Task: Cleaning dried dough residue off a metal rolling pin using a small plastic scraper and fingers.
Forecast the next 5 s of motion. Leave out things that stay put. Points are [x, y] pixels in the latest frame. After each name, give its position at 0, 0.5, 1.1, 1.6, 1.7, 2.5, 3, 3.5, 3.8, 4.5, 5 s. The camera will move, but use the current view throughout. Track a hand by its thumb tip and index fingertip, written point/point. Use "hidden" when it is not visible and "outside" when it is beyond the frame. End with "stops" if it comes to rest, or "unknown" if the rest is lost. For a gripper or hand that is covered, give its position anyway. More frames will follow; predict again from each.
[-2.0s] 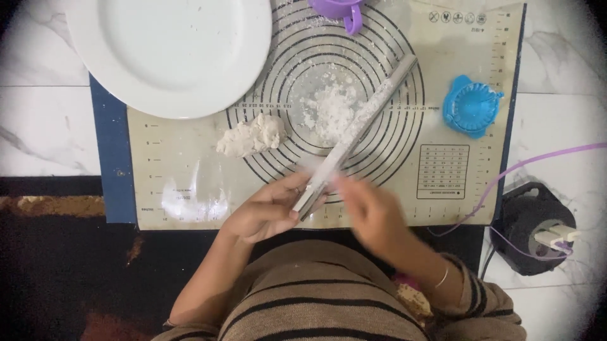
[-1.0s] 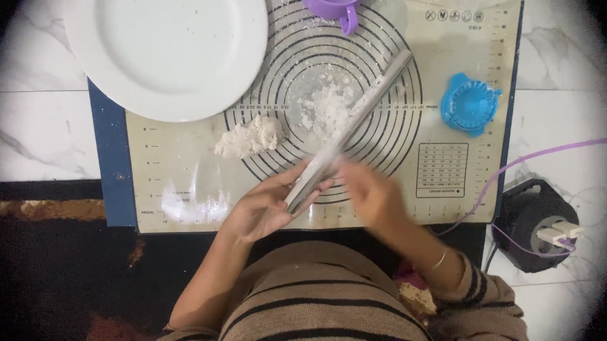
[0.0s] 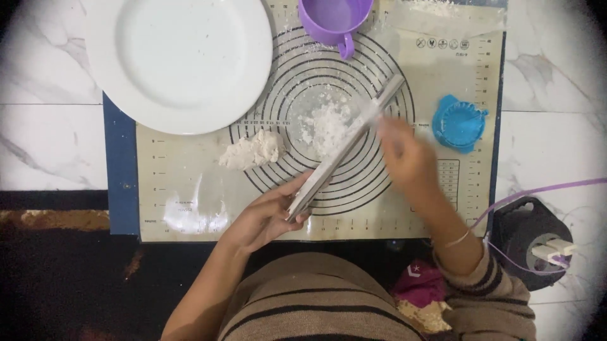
small translucent plastic scraper: [368, 111] [315, 187] [307, 215] [317, 189] [301, 215] [345, 137] [330, 153] [339, 134] [331, 140] [332, 131] [353, 144]
left hand: [290, 215]/[317, 166] [286, 219]/[311, 168] [304, 233]/[315, 177] [304, 228]/[319, 178] [303, 229]/[319, 178] [297, 228]/[315, 176] [292, 226]/[312, 177] [286, 219]/[307, 176] [282, 213]/[303, 176] [281, 215]/[302, 173] [285, 208]/[307, 173]
right hand: [383, 135]/[381, 125] [347, 213]/[331, 189] [336, 228]/[324, 219] [338, 217]/[331, 209] [333, 226]/[325, 221] [356, 170]/[351, 152] [351, 174]/[344, 158] [360, 155]/[353, 139] [348, 162]/[342, 145] [356, 147]/[349, 133] [374, 169]/[365, 149]

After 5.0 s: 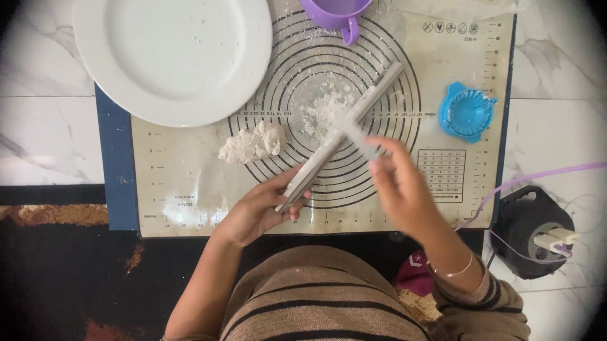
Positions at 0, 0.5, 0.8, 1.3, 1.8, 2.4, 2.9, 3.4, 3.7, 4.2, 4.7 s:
metal rolling pin: [340, 137] [352, 137] [350, 132] [351, 143] [349, 140] [353, 137] [350, 144] [350, 144] [353, 145] [351, 145] [347, 139]
small translucent plastic scraper: [355, 134] [295, 215] [299, 209] [320, 184] [340, 146] [298, 205] [317, 179] [331, 148] [310, 185] [337, 143] [344, 121]
left hand: [285, 199]/[307, 165] [299, 228]/[317, 176] [304, 224]/[315, 174] [310, 219]/[316, 175] [308, 212]/[318, 172] [304, 214]/[318, 175] [303, 219]/[316, 178] [305, 218]/[317, 179] [304, 217]/[316, 179] [305, 216]/[317, 175] [295, 207]/[310, 171]
right hand: [376, 160]/[366, 139] [321, 239]/[321, 232] [324, 233]/[324, 226] [337, 202]/[338, 202] [353, 176]/[347, 167] [328, 215]/[316, 206] [344, 192]/[333, 176] [353, 175]/[343, 156] [340, 194]/[328, 178] [361, 164]/[352, 148] [366, 145]/[360, 130]

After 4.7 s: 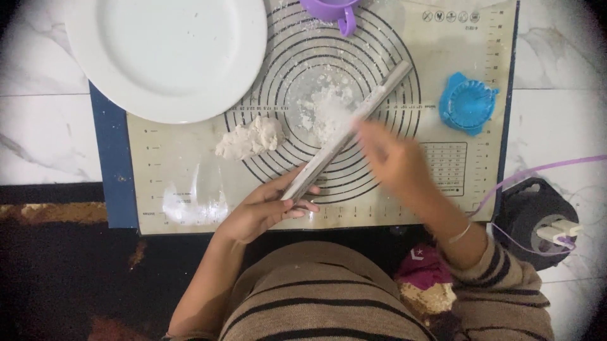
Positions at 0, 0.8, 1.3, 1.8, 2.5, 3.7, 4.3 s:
metal rolling pin: [346, 134] [349, 135] [350, 137] [348, 137] [348, 141] [359, 139] [358, 138]
small translucent plastic scraper: [342, 116] [297, 183] [300, 184] [314, 158] [371, 104] [354, 149] [312, 188]
left hand: [293, 204]/[309, 167] [295, 205]/[309, 173] [301, 204]/[313, 174] [298, 202]/[315, 163] [291, 202]/[312, 169] [312, 220]/[318, 184] [306, 210]/[316, 182]
right hand: [365, 140]/[360, 125] [328, 190]/[315, 176] [332, 194]/[318, 177] [343, 172]/[332, 157] [385, 134]/[379, 111] [365, 178]/[361, 170] [339, 206]/[331, 199]

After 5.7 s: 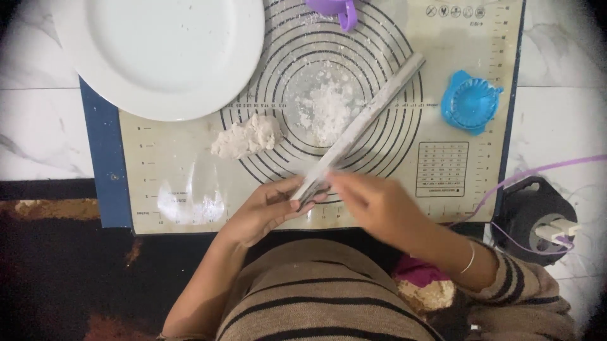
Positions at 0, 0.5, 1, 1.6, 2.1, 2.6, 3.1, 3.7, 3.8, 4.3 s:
metal rolling pin: [357, 130] [355, 129] [353, 127] [354, 131] [355, 134] [356, 132] [365, 128] [368, 128] [369, 126] [360, 123]
small translucent plastic scraper: [314, 170] [311, 164] [319, 159] [353, 114] [366, 105] [308, 192] [298, 206] [316, 170] [298, 192] [335, 141]
left hand: [298, 203]/[312, 182] [296, 196]/[311, 169] [289, 192]/[308, 169] [298, 204]/[314, 170] [299, 204]/[314, 172] [298, 210]/[307, 177] [308, 214]/[317, 169] [312, 202]/[317, 175] [306, 201]/[313, 180] [302, 194]/[308, 166]
right hand: [343, 184]/[332, 169] [342, 179]/[332, 165] [347, 173]/[340, 162] [372, 136]/[365, 125] [386, 122]/[379, 113] [338, 212]/[325, 200] [326, 230]/[317, 208] [337, 195]/[331, 181] [329, 205]/[323, 192] [353, 168]/[347, 157]

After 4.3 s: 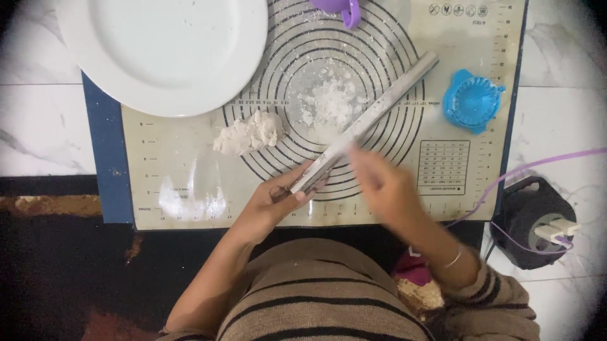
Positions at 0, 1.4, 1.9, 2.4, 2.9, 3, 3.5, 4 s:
small translucent plastic scraper: [339, 141] [383, 91] [390, 83] [404, 72] [389, 85] [353, 114] [407, 99] [366, 148]
left hand: [305, 193]/[311, 166] [303, 190]/[315, 162] [305, 190]/[315, 161] [306, 191]/[314, 160] [306, 193]/[313, 161] [305, 192]/[313, 162] [304, 172]/[327, 166] [317, 176]/[333, 160]
right hand: [356, 168]/[351, 157] [394, 117]/[392, 103] [398, 110]/[397, 96] [413, 106]/[409, 94] [402, 108]/[396, 96] [380, 129]/[373, 117] [418, 131]/[420, 105] [380, 173]/[380, 146]

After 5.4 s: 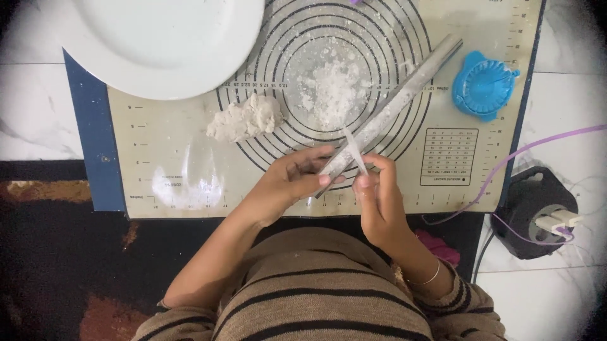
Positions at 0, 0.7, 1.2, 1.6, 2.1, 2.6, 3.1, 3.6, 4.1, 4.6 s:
metal rolling pin: [387, 117] [382, 110] [377, 109] [376, 104] [375, 99] [372, 103] [370, 95] [372, 99] stops
small translucent plastic scraper: [356, 152] [308, 184] [352, 129] [378, 100] [345, 130] [351, 114] [333, 131] [330, 134] [335, 124] [330, 126]
left hand: [329, 180]/[333, 154] [325, 196]/[336, 158] [320, 187]/[339, 152] [318, 180]/[338, 159] [311, 173]/[328, 167] [314, 171]/[325, 170] [308, 163]/[321, 169] [312, 166]/[331, 155] [312, 166]/[331, 144] [315, 170]/[332, 144]
right hand: [368, 178]/[360, 159] [330, 206]/[326, 200] [364, 159]/[361, 161] [386, 133]/[384, 141] [357, 157]/[354, 156] [367, 143]/[363, 145] [355, 153]/[355, 154] [361, 151]/[358, 150] [363, 137]/[360, 138] [357, 143]/[353, 141]

